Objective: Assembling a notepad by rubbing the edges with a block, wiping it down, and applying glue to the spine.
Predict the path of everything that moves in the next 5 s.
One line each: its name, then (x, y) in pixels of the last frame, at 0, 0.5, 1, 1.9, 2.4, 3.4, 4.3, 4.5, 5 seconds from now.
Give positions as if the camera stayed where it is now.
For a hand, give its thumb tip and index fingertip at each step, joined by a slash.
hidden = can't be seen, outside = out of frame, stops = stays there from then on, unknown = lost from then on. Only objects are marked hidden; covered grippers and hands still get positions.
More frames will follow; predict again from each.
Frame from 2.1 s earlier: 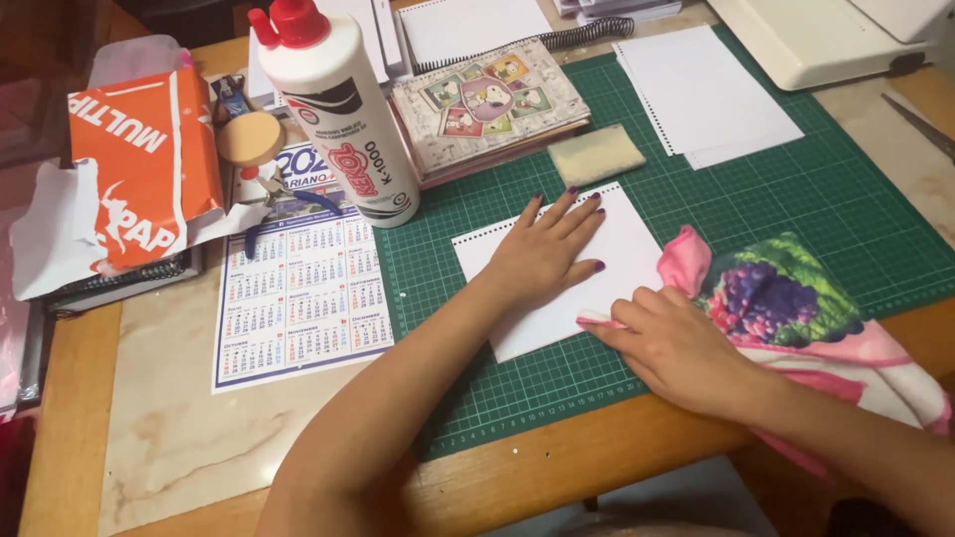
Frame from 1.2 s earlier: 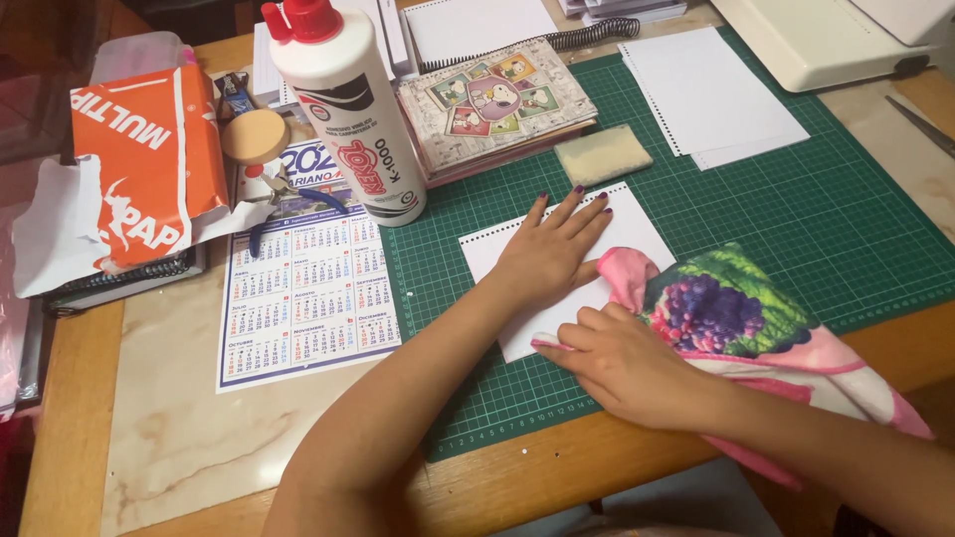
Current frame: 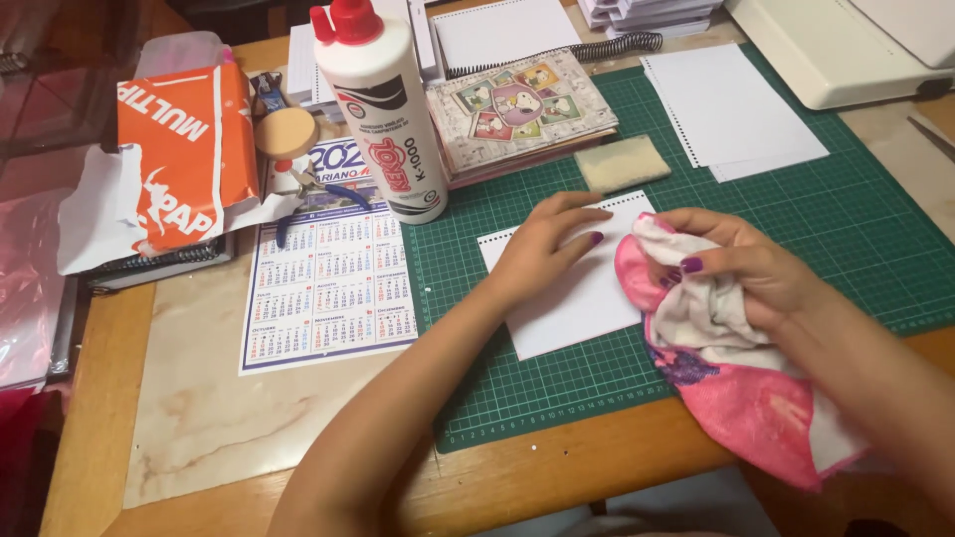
pink and white fruit-print cloth: (731, 351) (739, 337) (752, 348) (732, 328) (723, 333) (735, 348) (745, 352) (724, 340) (700, 326)
left hand: (596, 236)/(614, 213) (669, 293)/(662, 251) (686, 298)/(683, 250) (607, 241)/(598, 199) (549, 238)/(568, 222) (656, 278)/(678, 248) (679, 397)/(651, 307) (673, 406)/(645, 320) (675, 396)/(646, 312)
right hand: (691, 269)/(658, 226) (700, 273)/(665, 167) (725, 268)/(718, 226) (695, 203)/(690, 180) (707, 225)/(679, 230) (669, 244)/(647, 195) (580, 295)/(576, 297) (569, 336)/(546, 339) (523, 333)/(506, 333)

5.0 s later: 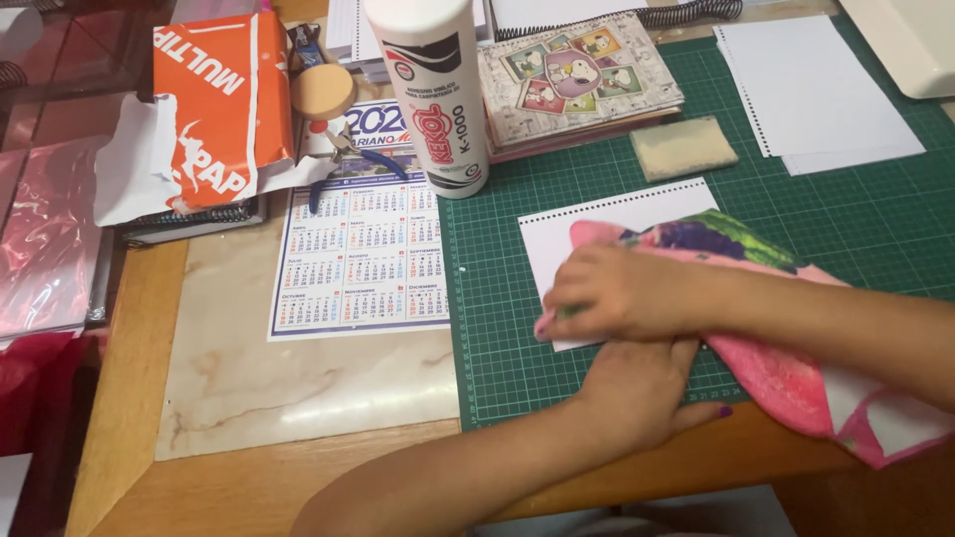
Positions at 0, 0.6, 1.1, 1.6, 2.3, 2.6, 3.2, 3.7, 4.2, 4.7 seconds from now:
pink and white fruit-print cloth: (768, 343) (771, 341) (740, 325) (801, 347) (801, 294) (792, 291) (867, 303) (867, 294) (911, 316) (796, 281)
left hand: (721, 410)/(697, 316) (713, 401)/(691, 314) (710, 393)/(681, 326) (576, 267)/(561, 213) (579, 291)/(542, 219) (580, 292)/(543, 219) (579, 291)/(541, 218) (575, 299)/(543, 216) (576, 297)/(543, 215) (575, 295)/(533, 215)
right hand: (566, 330)/(547, 328) (594, 300)/(552, 307) (562, 226)/(524, 218) (652, 223)/(639, 205) (610, 231)/(594, 223) (601, 246)/(585, 230) (702, 225)/(681, 206) (687, 232)/(641, 200) (773, 212)/(726, 183) (583, 256)/(565, 232)

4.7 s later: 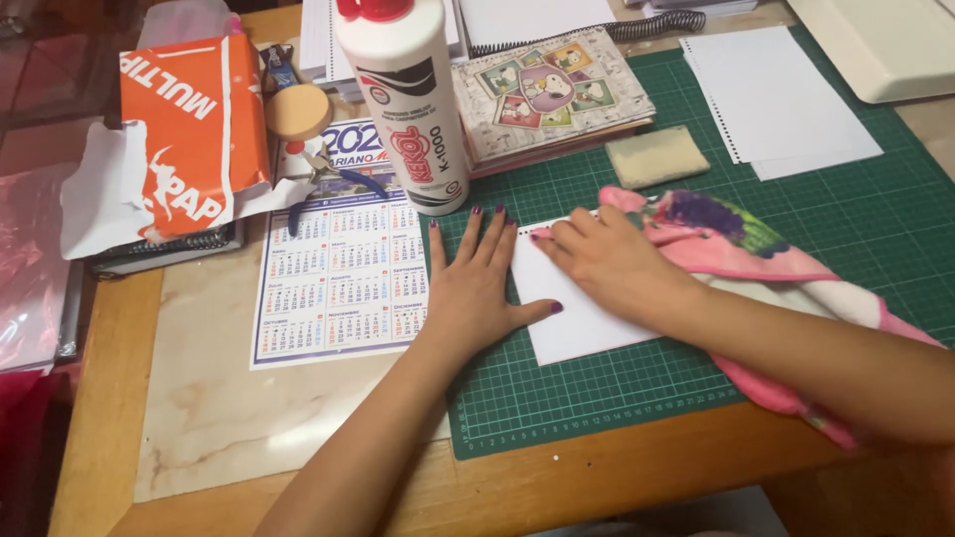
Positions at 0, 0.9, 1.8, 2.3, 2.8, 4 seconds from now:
pink and white fruit-print cloth: (768, 283) (870, 302) (835, 282) (800, 275) (775, 274) (844, 290)
right hand: (564, 266)/(545, 244) (716, 233)/(678, 210) (650, 226)/(621, 218) (604, 235)/(579, 230) (569, 254)/(547, 249) (705, 333)/(639, 340)

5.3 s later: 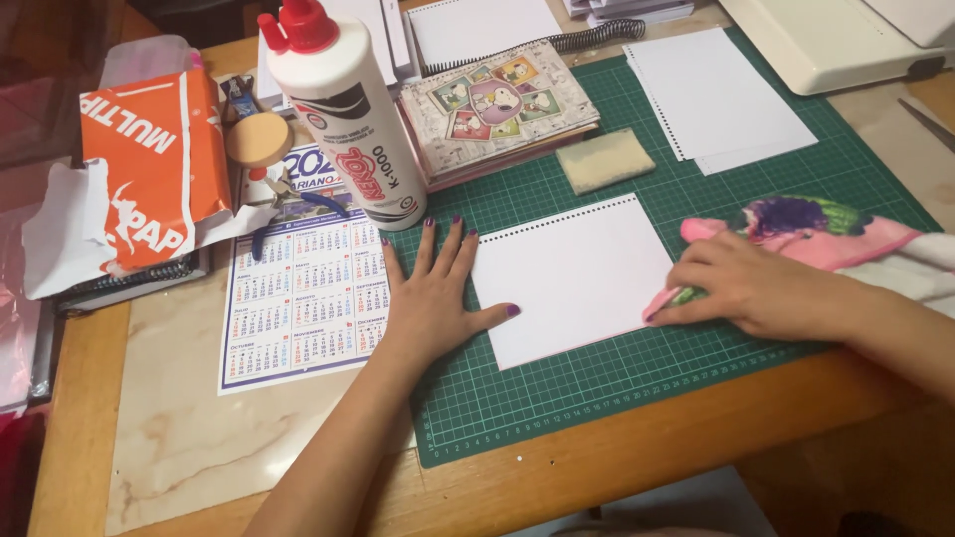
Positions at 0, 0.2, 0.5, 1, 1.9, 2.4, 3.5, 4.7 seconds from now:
pink and white fruit-print cloth: (836, 254) (850, 247) (883, 249) (748, 271) (854, 253) (853, 224) (814, 220) (839, 222)
left hand: (517, 308)/(472, 231) (517, 307)/(473, 231) (519, 307)/(473, 231) (516, 306)/(473, 237) (517, 304)/(471, 220) (441, 237)/(428, 256) (508, 295)/(487, 243) (511, 296)/(486, 241)
right hand: (713, 295)/(651, 318) (745, 288)/(674, 309) (757, 275)/(699, 294) (573, 336)/(549, 343) (684, 210)/(644, 198) (696, 180)/(669, 169) (635, 208)/(609, 208) (681, 224)/(629, 201)

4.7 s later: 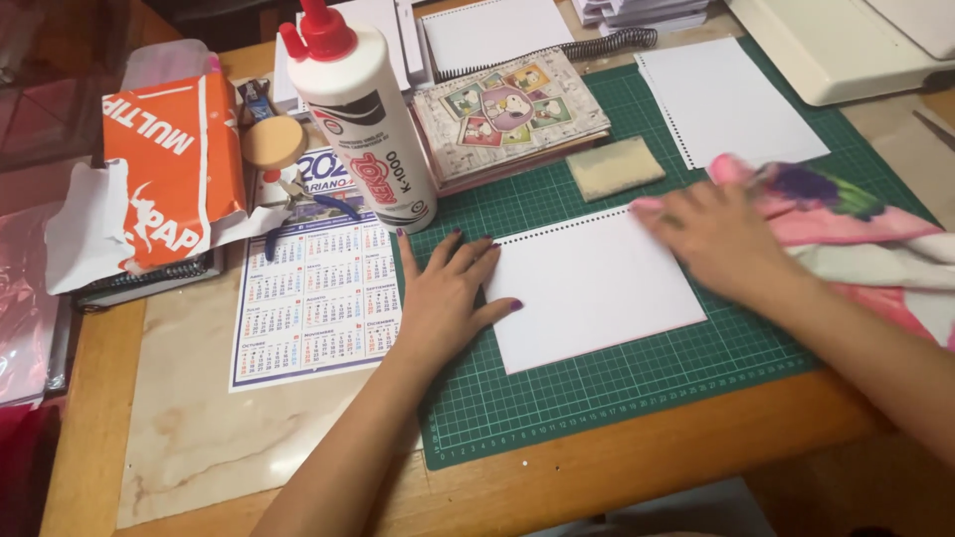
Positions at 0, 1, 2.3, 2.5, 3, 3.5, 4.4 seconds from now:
pink and white fruit-print cloth: (851, 239) (861, 251) (844, 242) (847, 244) (796, 241) (856, 238) (763, 261)
left hand: (520, 304)/(495, 248) (519, 305)/(497, 249) (514, 304)/(495, 252) (514, 302)/(495, 251) (515, 302)/(493, 250) (518, 303)/(494, 250) (501, 312)/(474, 247)
right hand: (690, 236)/(639, 212) (738, 270)/(664, 252) (666, 233)/(641, 226) (647, 240)/(625, 227) (600, 253)/(581, 237) (685, 234)/(656, 215) (552, 272)/(530, 262)

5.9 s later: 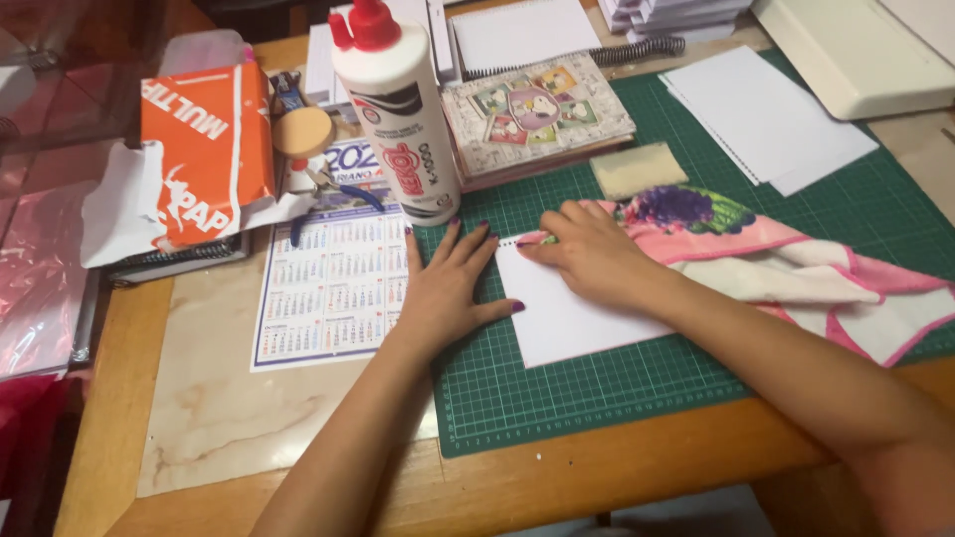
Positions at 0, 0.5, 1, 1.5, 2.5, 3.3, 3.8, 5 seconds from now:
pink and white fruit-print cloth: (761, 265) (785, 267) (829, 274) (815, 286) (829, 284) (919, 243) (881, 243) (881, 243)
left hand: (523, 308)/(495, 244) (524, 306)/(494, 231) (483, 255)/(484, 264) (537, 313)/(532, 263) (537, 317)/(530, 264) (531, 312)/(529, 258) (514, 280)/(518, 259) (467, 240)/(431, 197)
right hand: (549, 259)/(527, 257) (571, 243)/(536, 224) (628, 249)/(609, 244) (619, 336)/(596, 343) (649, 326)/(631, 343) (755, 221)/(729, 207) (647, 237)/(637, 216) (636, 244)/(629, 207)

